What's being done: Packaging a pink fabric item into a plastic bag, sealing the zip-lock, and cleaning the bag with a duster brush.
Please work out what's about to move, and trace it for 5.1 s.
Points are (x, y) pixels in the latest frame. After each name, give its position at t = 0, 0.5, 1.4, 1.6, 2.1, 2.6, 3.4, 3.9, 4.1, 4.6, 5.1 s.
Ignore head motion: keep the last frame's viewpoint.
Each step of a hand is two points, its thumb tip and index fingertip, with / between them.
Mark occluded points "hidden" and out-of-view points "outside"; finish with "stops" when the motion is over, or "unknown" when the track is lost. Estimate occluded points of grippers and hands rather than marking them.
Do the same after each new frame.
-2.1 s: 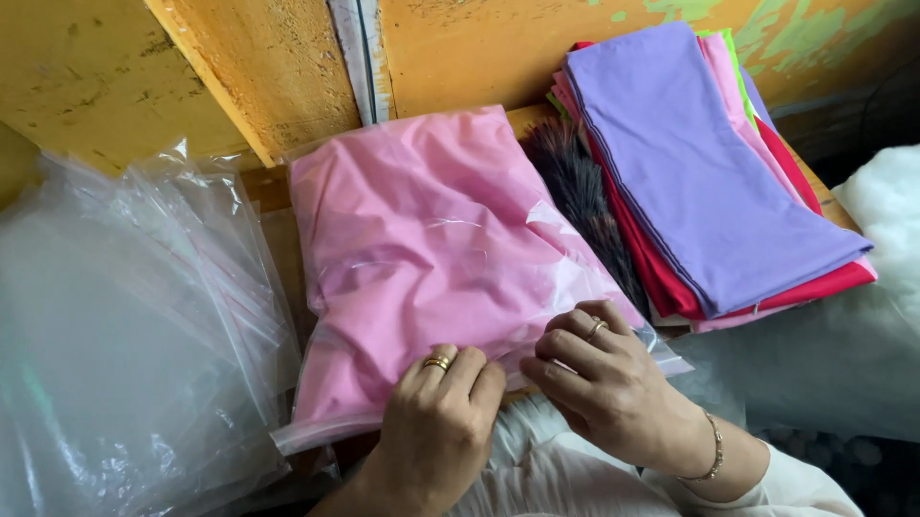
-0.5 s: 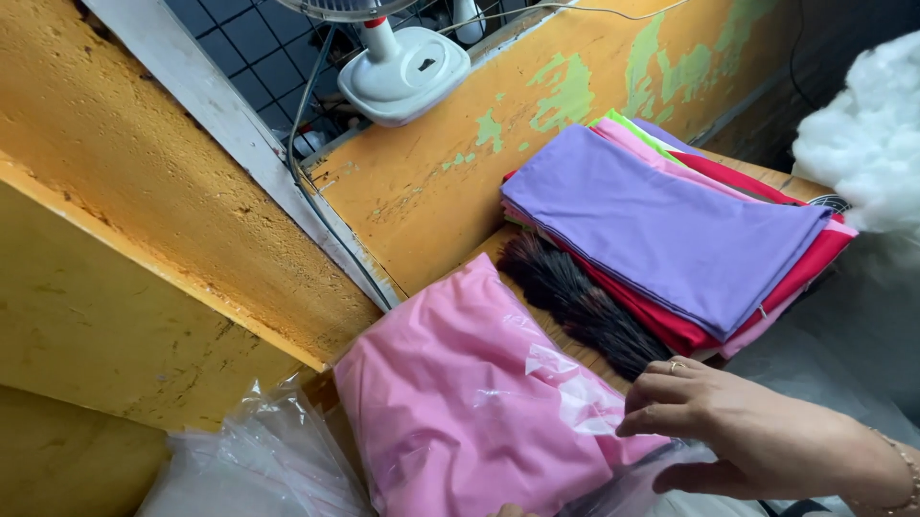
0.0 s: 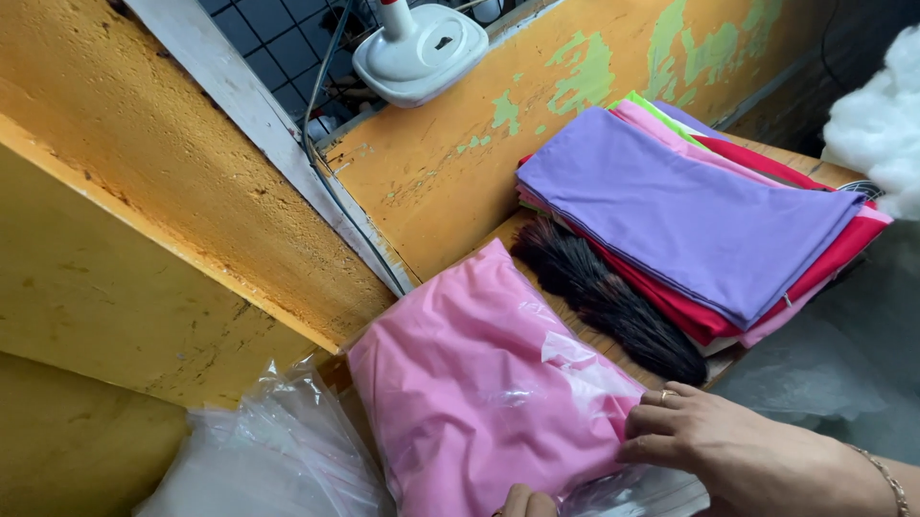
zip-lock bag with pink fabric: (492, 395) (484, 396) (476, 373) (472, 372) (449, 396) (445, 396) (451, 403) (462, 395) (456, 390) (445, 397) (445, 396)
right hand: (651, 510)/(612, 473) (637, 460)/(621, 460) (636, 441)/(625, 425) (629, 429)/(629, 417) (615, 416)/(609, 407) (625, 414)/(620, 410) (759, 394)/(707, 372) unknown

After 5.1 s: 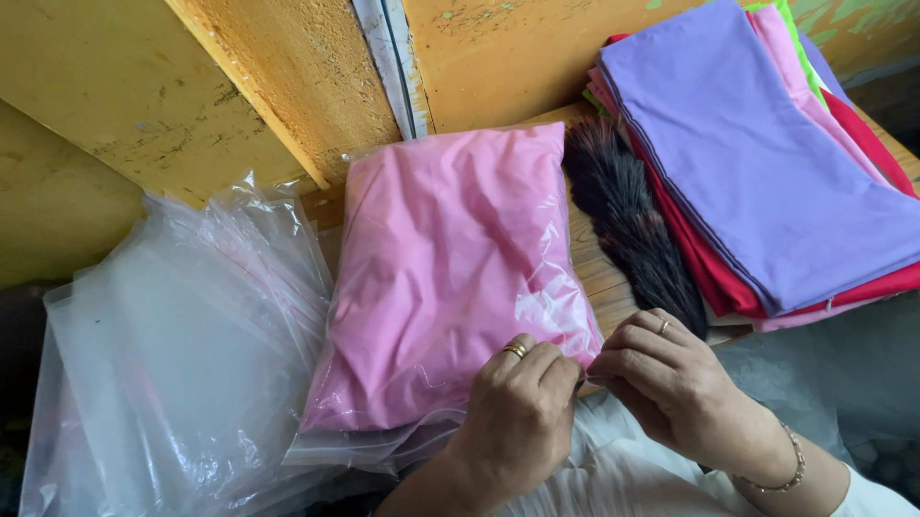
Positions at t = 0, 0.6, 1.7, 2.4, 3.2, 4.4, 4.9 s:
zip-lock bag with pink fabric: (451, 280) (440, 280) (452, 278) (489, 244) (507, 249) (492, 260) (493, 262)
left hand: (574, 369)/(569, 387) (561, 364)/(562, 383) (510, 368)/(509, 397) (499, 362)/(498, 386) (501, 378)/(485, 404) (491, 397)/(492, 402) (468, 399)/(462, 409)
right hand: (597, 377)/(591, 367) (591, 377)/(580, 366) (580, 417)/(567, 350) (617, 308)/(606, 287) (563, 357)/(545, 335) (520, 394)/(513, 377) (499, 387)/(503, 381)

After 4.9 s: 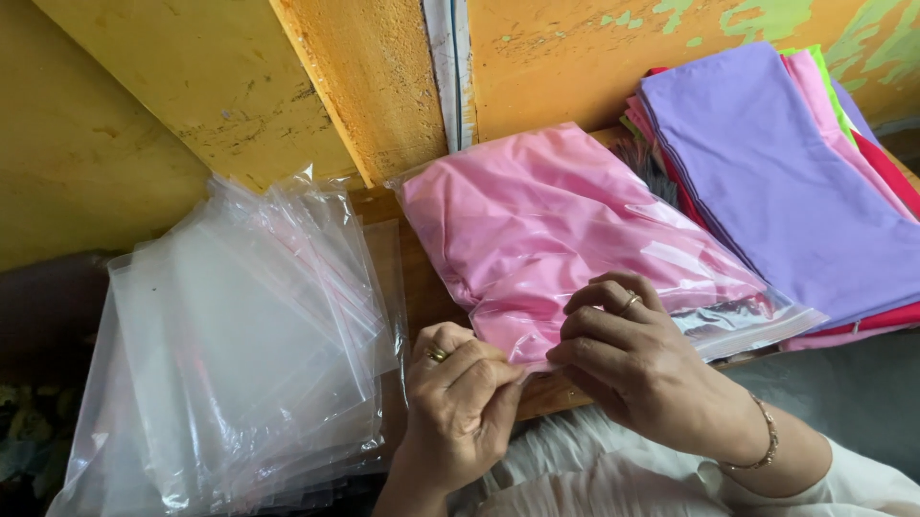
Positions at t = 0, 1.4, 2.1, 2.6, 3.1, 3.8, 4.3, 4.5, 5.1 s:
zip-lock bag with pink fabric: (558, 247) (549, 265) (527, 270) (557, 264) (550, 288) (543, 296) (544, 290) (546, 292) (537, 293)
black feather duster: (650, 172) (650, 172) (650, 172) (650, 172) (650, 172) (650, 172) (650, 172) (650, 172) (685, 215)
left hand: (528, 368)/(520, 378) (455, 402)/(444, 412) (531, 387)/(489, 305) (419, 257)/(339, 205) (502, 356)/(494, 294) (524, 316)/(505, 258) (548, 324)/(522, 269) (531, 321)/(503, 262) (577, 364)/(550, 292)
right hand: (554, 362)/(556, 359) (726, 313)/(766, 343) (619, 301)/(632, 247) (583, 395)/(579, 358) (644, 305)/(646, 278) (564, 377)/(536, 312) (519, 278)/(524, 223) (559, 229)/(557, 197) (699, 265)/(694, 240)

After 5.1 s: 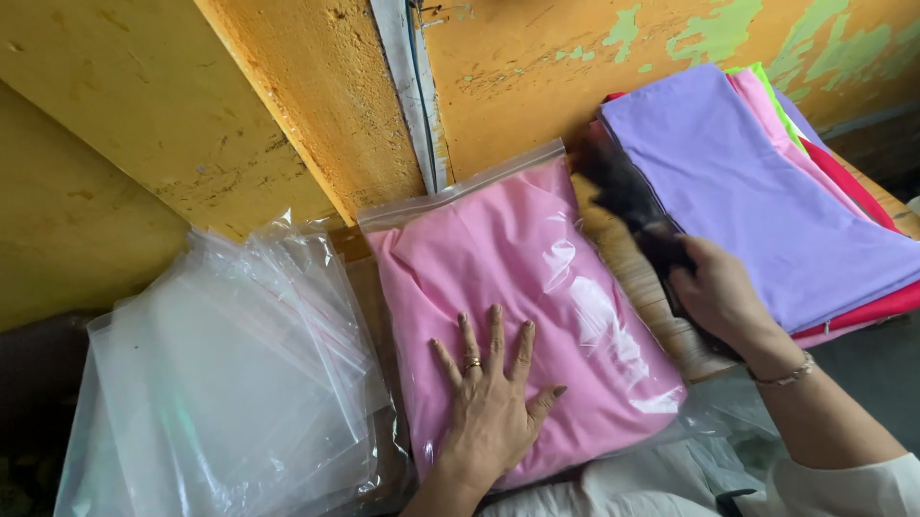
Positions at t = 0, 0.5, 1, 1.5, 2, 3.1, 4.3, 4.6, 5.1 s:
zip-lock bag with pink fabric: (517, 316) (517, 316) (512, 315) (512, 302) (510, 296) (513, 294) (546, 326) (546, 325) (538, 329)
black feather duster: (650, 230) (506, 275) (523, 312) (541, 319) (499, 351) (623, 255) (565, 206) (555, 240) (642, 230)
left hand: (564, 383)/(529, 314) (571, 389)/(533, 318) (566, 380)/(537, 340) (563, 366)/(522, 335) (579, 394)/(540, 346) (557, 400)/(479, 314) (592, 432)/(544, 341) (587, 413)/(538, 328) (541, 392)/(498, 324)
right hand: (673, 275)/(666, 250) (545, 292)/(524, 271) (572, 343)/(559, 312) (598, 353)/(587, 329) (556, 331)/(529, 318) (641, 322)/(643, 306) (589, 255)/(587, 251) (599, 309)/(597, 292) (639, 267)/(651, 248)

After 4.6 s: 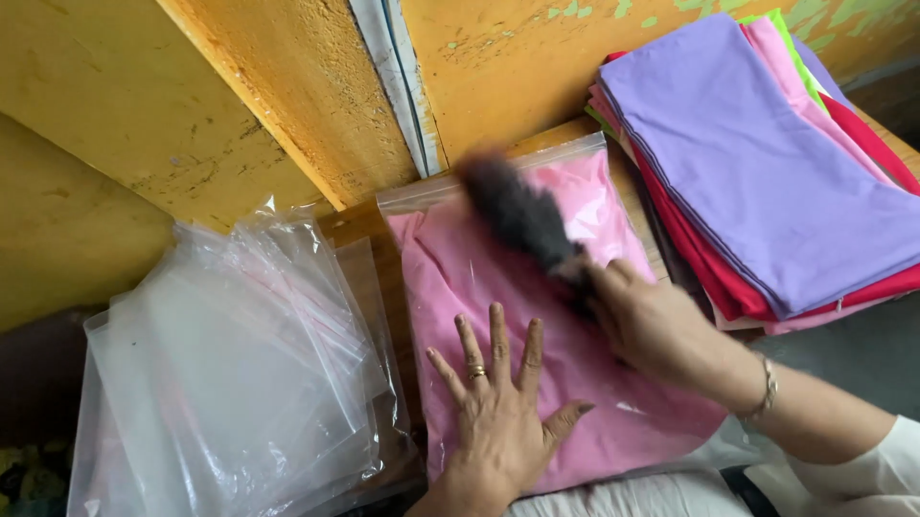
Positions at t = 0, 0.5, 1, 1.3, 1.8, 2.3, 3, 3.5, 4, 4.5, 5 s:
zip-lock bag with pink fabric: (543, 316) (535, 320) (538, 321) (530, 322) (506, 305) (558, 199) (586, 234) (508, 259) (503, 257) (541, 259) (542, 258)
black feather duster: (543, 237) (643, 219) (613, 260) (613, 260) (613, 260) (567, 371) (556, 308) (548, 268) (593, 199) (547, 226) (566, 263)
left hand: (588, 404)/(534, 321) (539, 385)/(493, 316) (461, 326)/(398, 307) (455, 319)/(402, 310) (443, 313)/(363, 292) (535, 292)/(568, 273) (495, 327)/(489, 268) (534, 316)/(489, 266) (535, 333)/(496, 284) (531, 350)/(504, 295) (540, 309)/(473, 264)
right hand: (601, 295)/(599, 277) (644, 248)/(657, 227) (636, 343)/(685, 353) (639, 333)/(651, 303) (624, 315)/(623, 259) (607, 240)/(580, 228) (675, 244)/(667, 193) (633, 310)/(616, 263) (636, 238)/(606, 206) (592, 241)/(571, 233) (625, 295)/(603, 279)

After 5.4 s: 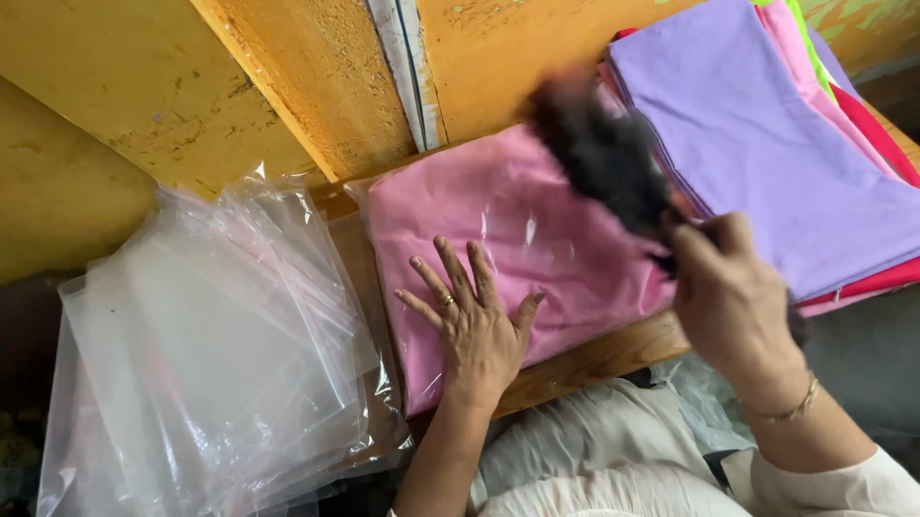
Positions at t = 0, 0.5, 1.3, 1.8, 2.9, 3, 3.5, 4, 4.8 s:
black feather duster: (632, 187) (511, 231) (554, 291) (594, 185) (617, 254) (620, 235) (662, 183) (612, 198) (587, 201)
left hand: (545, 298)/(473, 242) (532, 340)/(442, 269) (528, 330)/(452, 255) (534, 338)/(464, 253) (537, 320)/(504, 274) (543, 307)/(503, 259) (553, 294)/(504, 242) (551, 301)/(502, 252) (552, 298)/(504, 254)
right hand: (685, 254)/(670, 227) (573, 275)/(548, 237) (636, 328)/(611, 296) (624, 233)/(618, 220) (663, 303)/(662, 277) (662, 294)/(654, 259) (679, 224)/(667, 222) (645, 249)/(633, 235) (620, 247)/(615, 224)

